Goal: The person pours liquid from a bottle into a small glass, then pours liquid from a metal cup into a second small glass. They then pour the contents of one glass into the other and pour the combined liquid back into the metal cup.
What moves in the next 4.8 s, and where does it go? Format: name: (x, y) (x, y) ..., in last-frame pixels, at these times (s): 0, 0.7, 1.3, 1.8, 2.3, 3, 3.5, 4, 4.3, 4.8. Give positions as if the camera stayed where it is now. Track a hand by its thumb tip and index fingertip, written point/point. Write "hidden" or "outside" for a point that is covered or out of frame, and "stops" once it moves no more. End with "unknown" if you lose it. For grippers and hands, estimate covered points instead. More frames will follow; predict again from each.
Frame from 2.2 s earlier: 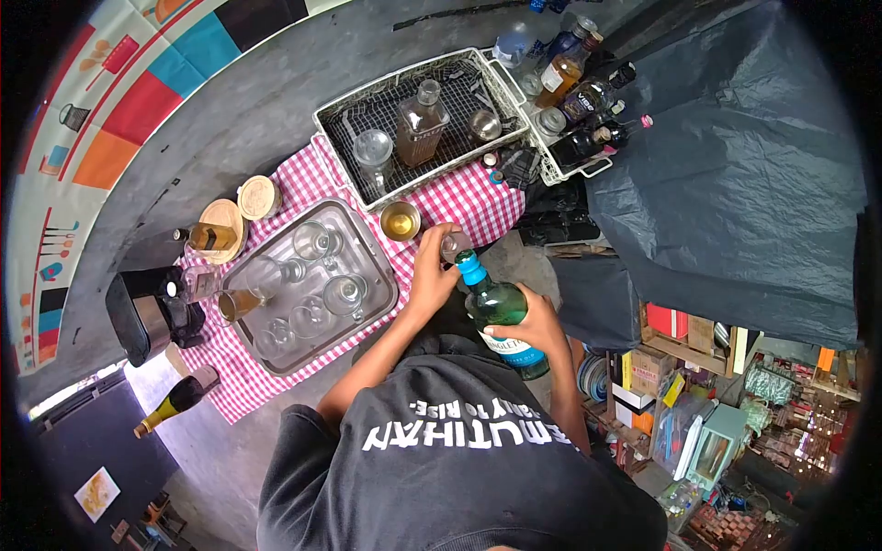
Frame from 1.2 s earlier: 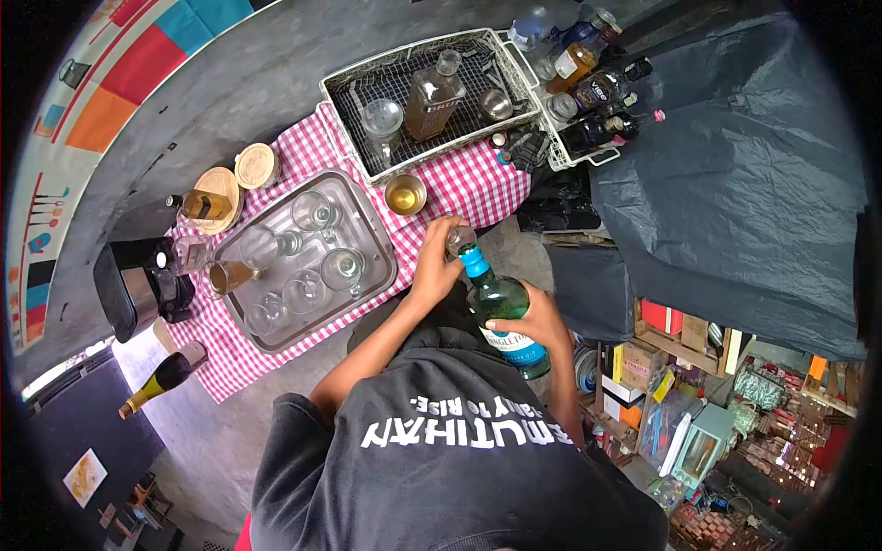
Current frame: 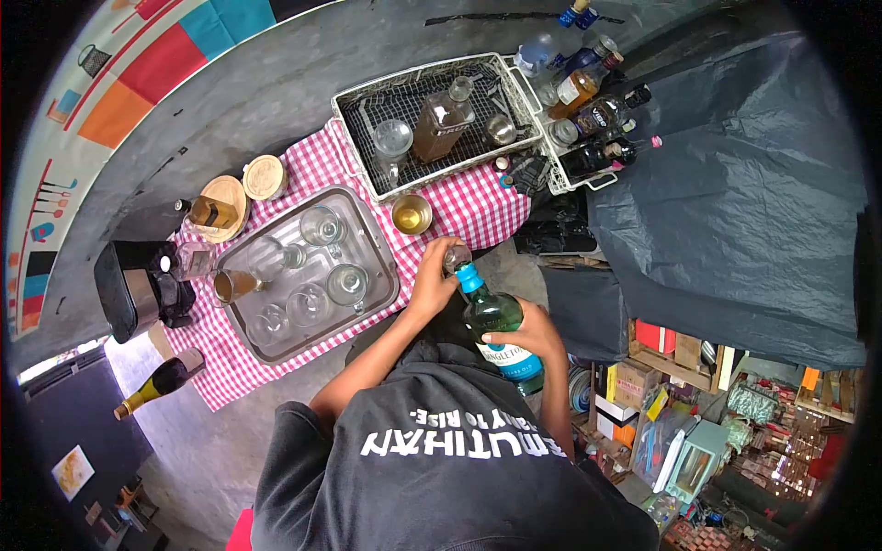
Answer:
green glass bottle with blue neck: (500, 329) (504, 325) (505, 324) (502, 324) (499, 324) (504, 316) (523, 263) (497, 180) (482, 163) (483, 175)
small clear shot glass: (456, 258) (458, 256) (460, 253) (456, 253) (455, 251) (457, 243) (449, 235) (424, 228) stops
left hand: (455, 275)/(458, 245) (459, 271)/(460, 242) (460, 270)/(464, 240) (456, 269)/(458, 238) (457, 268)/(457, 238) (465, 262)/(462, 229) (470, 245)/(449, 215) (451, 231)/(422, 213) (441, 221)/(412, 210) (446, 221)/(417, 211)
right hand: (486, 341)/(492, 309) (494, 334)/(494, 305) (495, 332)/(494, 305) (490, 332)/(491, 305) (487, 332)/(490, 304) (490, 327)/(497, 294) (518, 282)/(525, 245) (497, 200)/(499, 164) (483, 184)/(488, 156) (492, 198)/(484, 161)

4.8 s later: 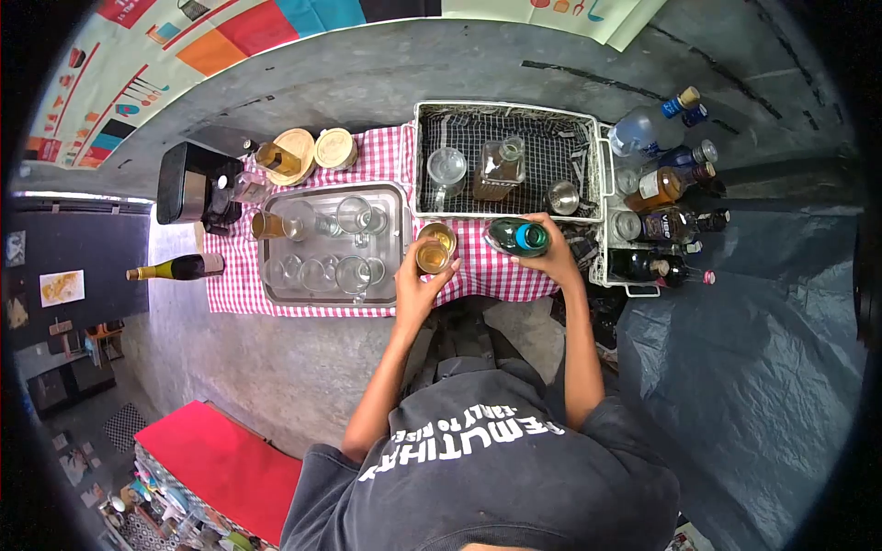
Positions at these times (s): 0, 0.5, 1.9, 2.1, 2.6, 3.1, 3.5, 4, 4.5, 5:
small clear shot glass: (433, 256) (450, 263) (458, 278) (462, 281) (471, 275) (474, 277) (481, 276) (481, 279) (477, 280) (473, 283)
metal cup: (437, 237) (437, 237) (437, 237) (437, 237) (437, 237) (435, 243) (435, 244) (432, 257) (441, 264) (443, 274)
left hand: (456, 265)/(435, 243) (473, 272)/(452, 248) (474, 295)/(453, 257) (471, 300)/(447, 259) (443, 276)/(400, 243) (452, 263)/(419, 226) (451, 263)/(426, 228) (452, 274)/(418, 239) (462, 282)/(426, 247) (462, 294)/(430, 252)
right hand: (512, 262)/(522, 223) (518, 260)/(551, 211) (458, 292)/(460, 262) (456, 295)/(465, 263) (458, 291)/(474, 258) (461, 295)/(475, 261) (467, 293)/(482, 262) (465, 296)/(482, 264) (463, 299)/(478, 264) (458, 303)/(473, 266)

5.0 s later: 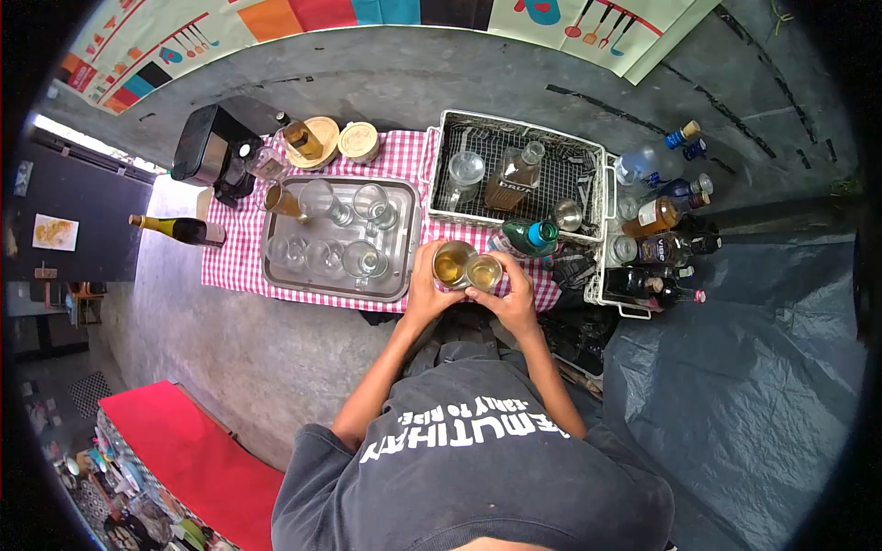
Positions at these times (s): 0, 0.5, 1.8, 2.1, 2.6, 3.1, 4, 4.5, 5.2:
small clear shot glass: (484, 273) (472, 274) stops
metal cup: (453, 263) (451, 269) (456, 273) stops
right hand: (467, 291)/(485, 256) (459, 293)/(476, 259) (458, 289)/(469, 255) stops

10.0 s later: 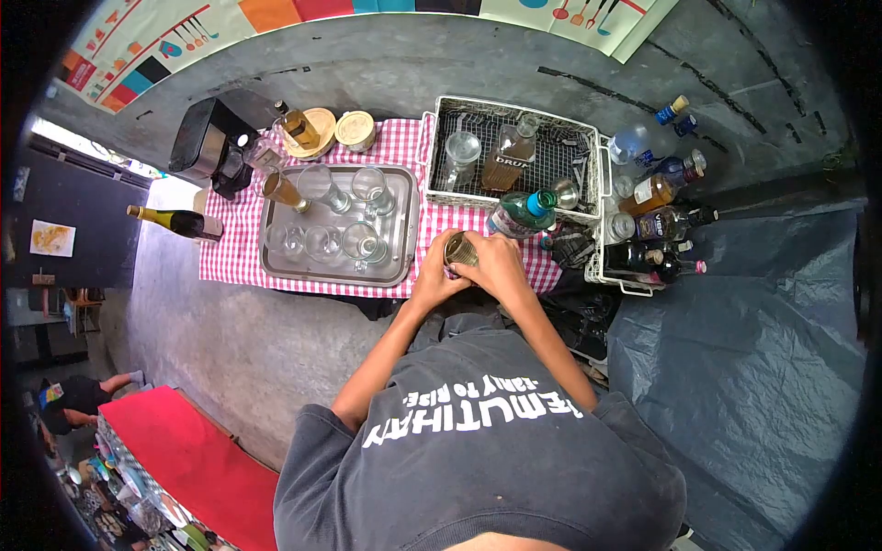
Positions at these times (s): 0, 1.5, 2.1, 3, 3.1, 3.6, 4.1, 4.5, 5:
small clear shot glass: (462, 249) (452, 236) (433, 244) (422, 251) (429, 250) (462, 256) (480, 255) (465, 269) (463, 245)
metal cup: (452, 256) (443, 243) (426, 248) (412, 240) (416, 240) (433, 226) (448, 220) (450, 221) (444, 214)
left hand: (469, 276)/(455, 231) (457, 270)/(448, 217) (425, 280)/(439, 224) (408, 270)/(418, 213) (412, 269)/(422, 213) (429, 253)/(438, 200) (438, 242)/(453, 196) (438, 243)/(456, 198) (427, 244)/(449, 198)
right hand: (456, 266)/(467, 239) (443, 252)/(459, 227) (420, 258)/(447, 239) (402, 259)/(431, 272) (409, 260)/(438, 271) (447, 262)/(472, 255) (459, 259)/(491, 248) (446, 271)/(478, 260) (442, 245)/(474, 231)

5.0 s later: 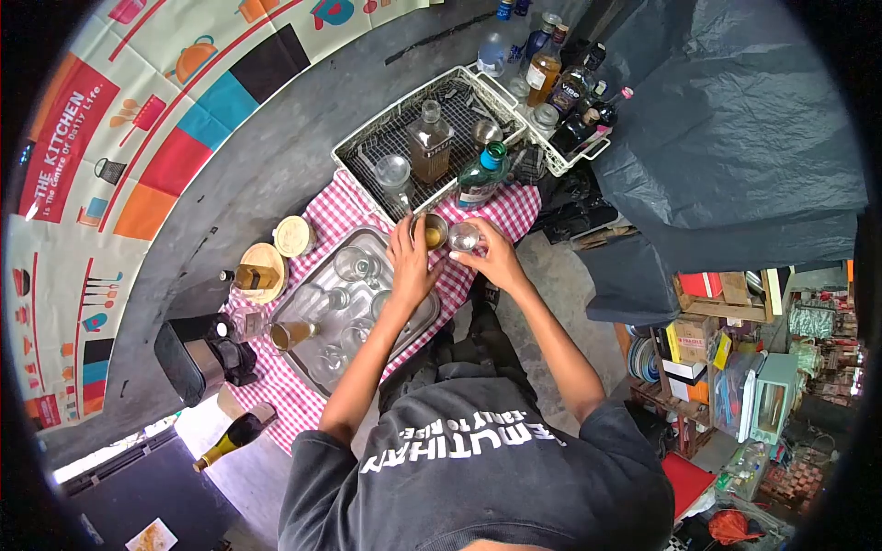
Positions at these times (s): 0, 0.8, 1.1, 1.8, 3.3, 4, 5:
green glass bottle with blue neck: (481, 178) (481, 178) (481, 178) (480, 176) (489, 186) (507, 242) (495, 313)
small clear shot glass: (466, 238) (434, 232) (430, 223) (442, 198) (451, 214) (449, 218) (437, 256)
left hand: (436, 263)/(421, 216) (443, 249)/(425, 220) (444, 233)/(425, 209) (455, 207)/(435, 184) (467, 219)/(440, 203) (464, 224)/(444, 202) (446, 270)/(434, 238)
right hand: (453, 253)/(463, 222) (438, 253)/(444, 216) (485, 220)/(495, 196) (479, 197)/(495, 134) (491, 208)/(487, 175) (506, 266)/(509, 226) (488, 337)/(497, 289)

